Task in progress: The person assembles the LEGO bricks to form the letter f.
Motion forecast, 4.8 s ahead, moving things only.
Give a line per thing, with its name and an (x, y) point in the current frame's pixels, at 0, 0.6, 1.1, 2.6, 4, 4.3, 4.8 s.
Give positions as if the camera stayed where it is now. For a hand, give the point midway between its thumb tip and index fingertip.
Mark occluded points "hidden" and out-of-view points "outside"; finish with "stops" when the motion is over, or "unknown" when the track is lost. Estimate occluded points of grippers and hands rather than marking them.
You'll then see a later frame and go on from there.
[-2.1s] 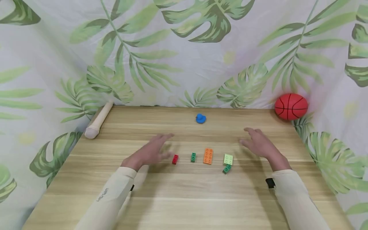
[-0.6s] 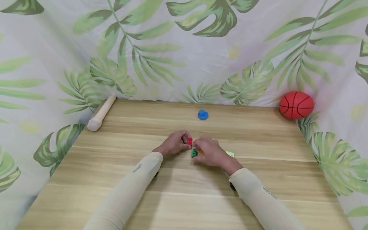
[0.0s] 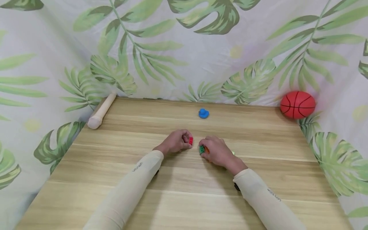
small dark green LEGO brick: (202, 149) (193, 134) (191, 139) (192, 139) (192, 143) (192, 144) hidden
flat orange LEGO plate: (207, 152) (207, 152) (207, 152) (205, 153) (197, 135) stops
right hand: (193, 150) (185, 136) (183, 141) (202, 150) (187, 137) stops

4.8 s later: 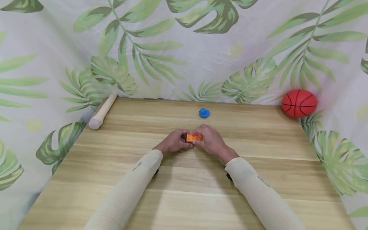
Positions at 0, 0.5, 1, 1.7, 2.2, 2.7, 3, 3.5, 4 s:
small dark green LEGO brick: (227, 166) (227, 166) (227, 166) (229, 164) (230, 160) (229, 161) (229, 162) (222, 151) (209, 131)
right hand: (186, 138) (186, 138) (204, 137) (220, 163) (221, 162) (222, 162) (221, 163) (215, 152) (201, 132)

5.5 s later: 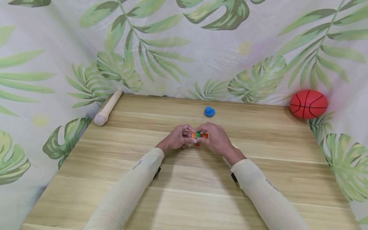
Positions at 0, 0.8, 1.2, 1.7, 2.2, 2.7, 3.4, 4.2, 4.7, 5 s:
lime green curved LEGO brick: (233, 150) (233, 150) (233, 150) (233, 150) (230, 148) (228, 144) (203, 130) (200, 132) (204, 133) (205, 133)
right hand: (190, 136) (190, 136) (192, 135) (221, 143) (220, 148) (219, 144) (194, 131) (191, 134) (195, 134) (195, 134)

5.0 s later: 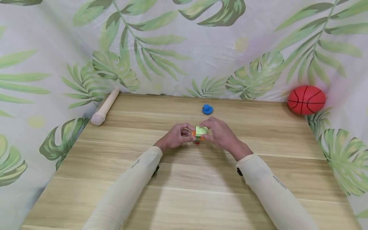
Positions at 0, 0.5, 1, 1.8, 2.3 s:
right hand: (193, 133) (195, 132) (201, 132) (202, 140) (203, 138)

